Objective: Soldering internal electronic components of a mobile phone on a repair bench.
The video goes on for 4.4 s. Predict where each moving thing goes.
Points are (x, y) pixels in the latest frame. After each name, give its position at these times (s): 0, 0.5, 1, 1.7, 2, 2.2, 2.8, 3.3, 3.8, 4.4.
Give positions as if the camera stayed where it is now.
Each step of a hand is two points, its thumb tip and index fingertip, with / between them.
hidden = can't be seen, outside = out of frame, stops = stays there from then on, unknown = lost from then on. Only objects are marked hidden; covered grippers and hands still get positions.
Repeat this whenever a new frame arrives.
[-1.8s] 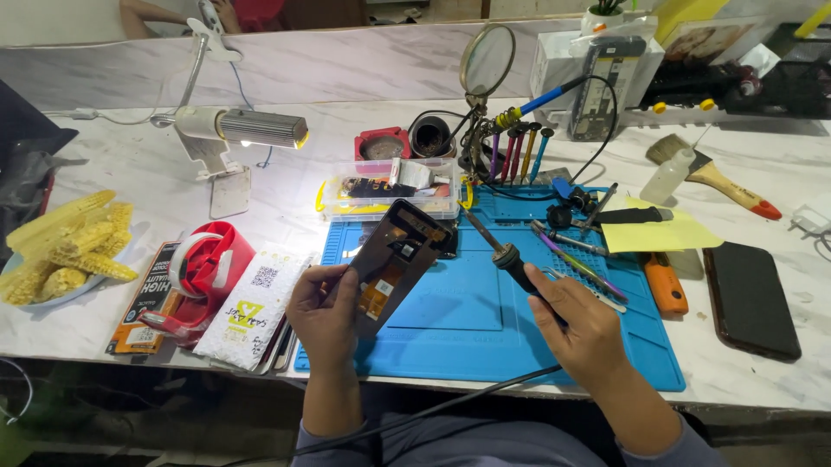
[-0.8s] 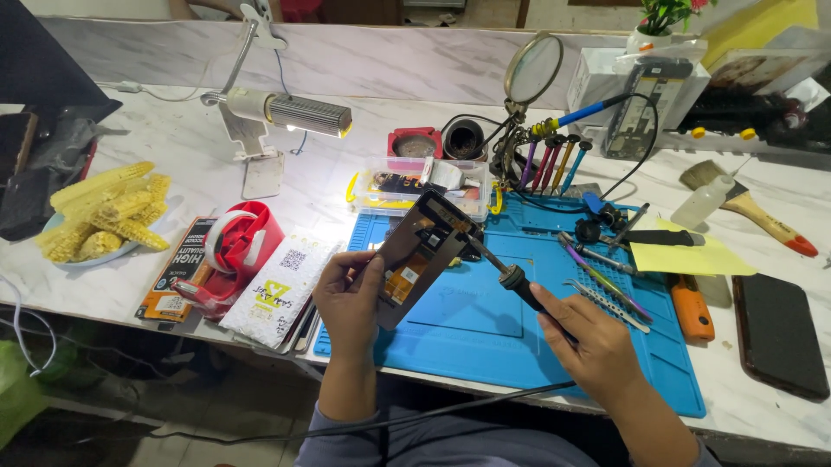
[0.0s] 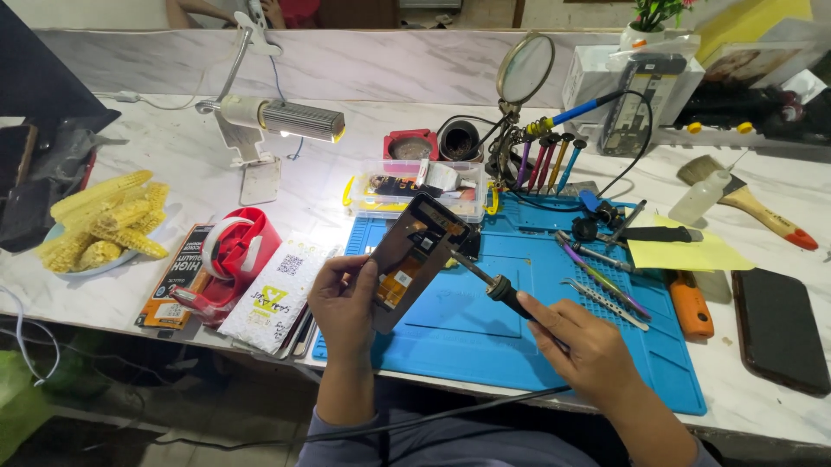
phone screen assembly with orange flex cable: (413, 258) (416, 262) (418, 260) (428, 273) (431, 278) (431, 277) (432, 275) (401, 250) (484, 293) (479, 297)
soldering iron with blue and black handle: (513, 298) (523, 287) (517, 292) (508, 299) (508, 296) (513, 291) (529, 276) (550, 264) (562, 281) (544, 295)
left hand: (372, 265)/(366, 261) (376, 268)/(370, 264) (379, 266)/(373, 261) (393, 273)/(388, 270) (397, 277)/(393, 275) (397, 276)/(392, 274) (395, 274)/(391, 269) (363, 266)/(371, 260) (456, 295)/(467, 284) (537, 358)/(525, 362)
right hand: (536, 328)/(526, 295) (543, 321)/(537, 288) (538, 324)/(532, 291) (530, 328)/(521, 295) (531, 327)/(524, 294) (536, 323)/(528, 289) (545, 312)/(543, 275) (560, 309)/(570, 265) (560, 319)/(580, 281) (543, 341)/(540, 334)

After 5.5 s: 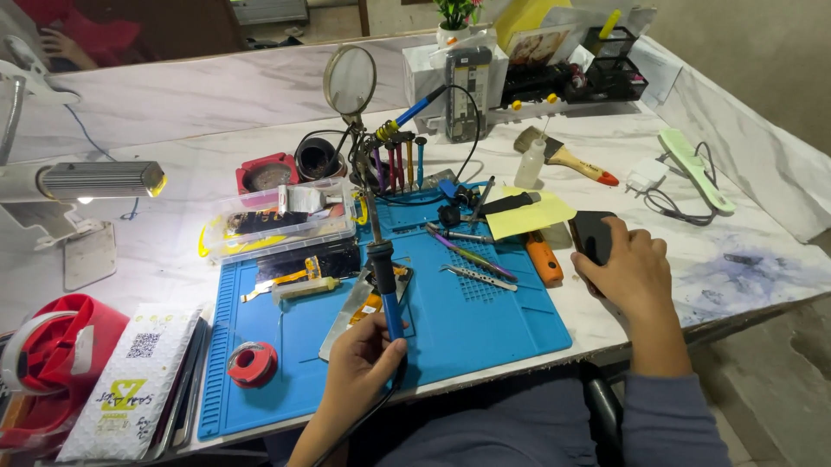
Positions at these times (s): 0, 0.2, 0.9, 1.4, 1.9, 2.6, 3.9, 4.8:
soldering iron with blue and black handle: (384, 272) (387, 272) (389, 273) (393, 283) (436, 302) (454, 311) (415, 332) (417, 333)
left hand: (404, 339)/(406, 333) (406, 339)/(405, 334) (407, 341)/(407, 334) (409, 352)/(405, 352) (430, 382)/(416, 382) (334, 322)/(337, 309) (386, 334)/(378, 307) (379, 325)/(376, 322)
right hand: (575, 254)/(607, 220) (581, 253)/(601, 224) (641, 232)/(636, 216) (648, 236)/(653, 215) (422, 373)/(413, 346) (452, 346)/(456, 330) (420, 354)/(418, 353) (418, 355)/(419, 353)

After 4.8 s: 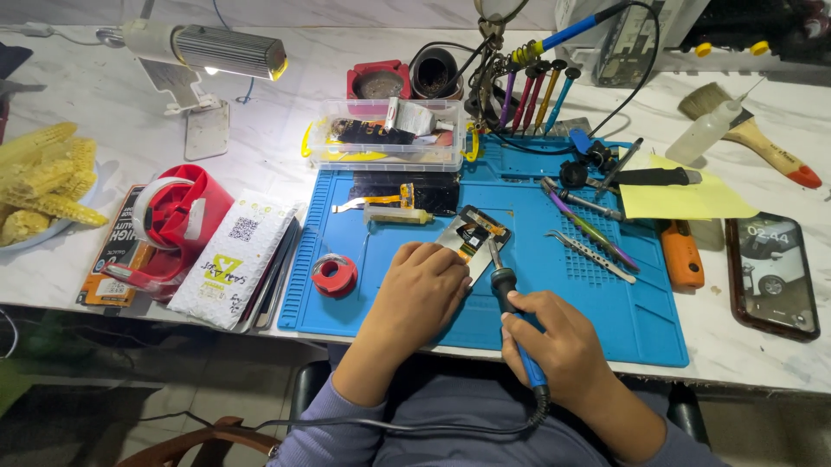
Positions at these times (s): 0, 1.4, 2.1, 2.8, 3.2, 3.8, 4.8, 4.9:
soldering iron with blue and black handle: (509, 300) (506, 301) (503, 295) (504, 306) (505, 311) (513, 321) (499, 297) (499, 297)
right hand: (503, 323)/(507, 323) (506, 327)/(506, 322) (503, 322)/(504, 314) (506, 330)/(510, 333) (505, 336)/(511, 341) (513, 344)/(517, 348) (499, 331)/(501, 319) (500, 330)/(498, 319)

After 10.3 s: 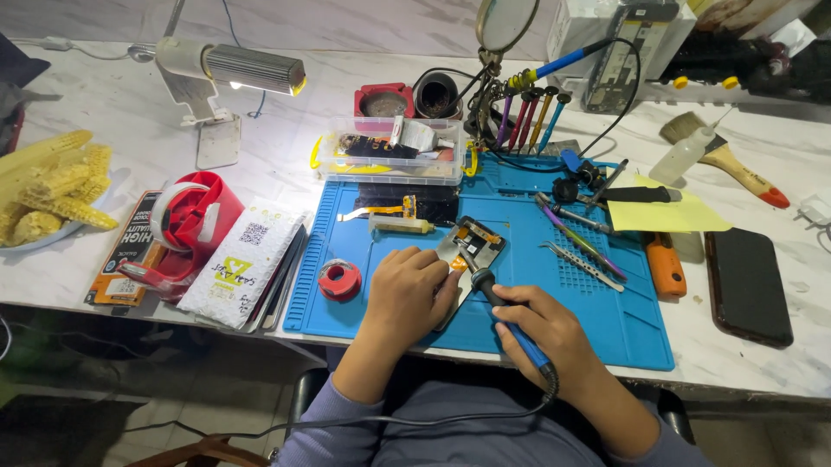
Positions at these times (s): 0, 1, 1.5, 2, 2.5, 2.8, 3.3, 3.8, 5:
phone screen assembly with orange flex cable: (458, 261) (459, 261) (459, 261) (461, 263) (465, 262) (463, 264) (447, 273) stops
soldering iron with blue and black handle: (493, 296) (496, 294) (494, 294) (494, 295) (498, 303) (533, 298) (539, 296) (473, 254) outside
left hand: (457, 269)/(437, 290) (457, 271)/(436, 290) (459, 268)/(436, 290) (459, 273)/(437, 293) (467, 286)/(446, 298) (484, 329)/(454, 337) (541, 401)/(556, 414) (506, 356)/(518, 356) outside
right hand: (499, 326)/(495, 315) (503, 322)/(498, 312) (501, 324)/(495, 310) (499, 326)/(496, 310) (502, 332)/(501, 317) (524, 333)/(533, 316) (531, 322)/(539, 316) (520, 326)/(530, 310) (493, 329)/(491, 315)

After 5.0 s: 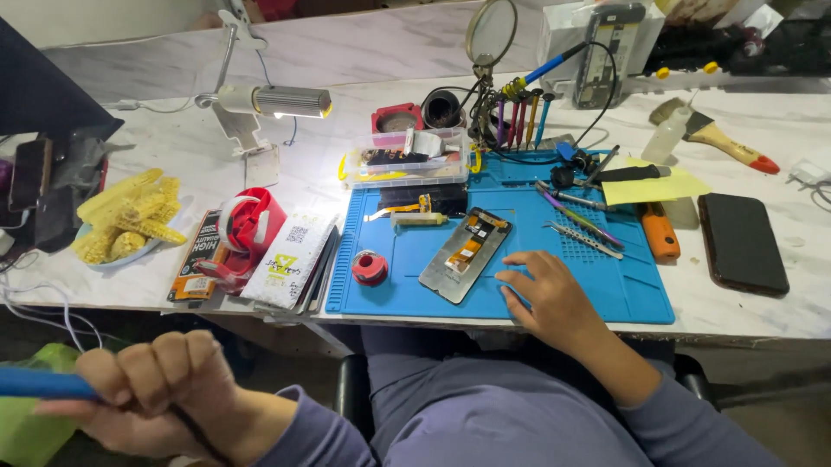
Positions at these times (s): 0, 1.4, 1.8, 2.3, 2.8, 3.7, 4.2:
phone screen assembly with orange flex cable: (465, 254) (468, 247) (468, 246) (459, 238) stops
soldering iron with blue and black handle: (19, 381) (526, 283) (538, 238) (531, 143) (489, 190) (480, 183) (480, 183)
left hand: (40, 411)/(125, 402) (478, 284)/(458, 233) (460, 283)/(453, 238) (449, 259)/(441, 255) (457, 255)/(456, 252) stops
right hand: (503, 290)/(500, 279) (499, 323)/(514, 317) (515, 272)/(517, 250) (513, 120)/(518, 146) (467, 169)/(487, 197) (463, 172)/(476, 191) (465, 170)/(476, 189)

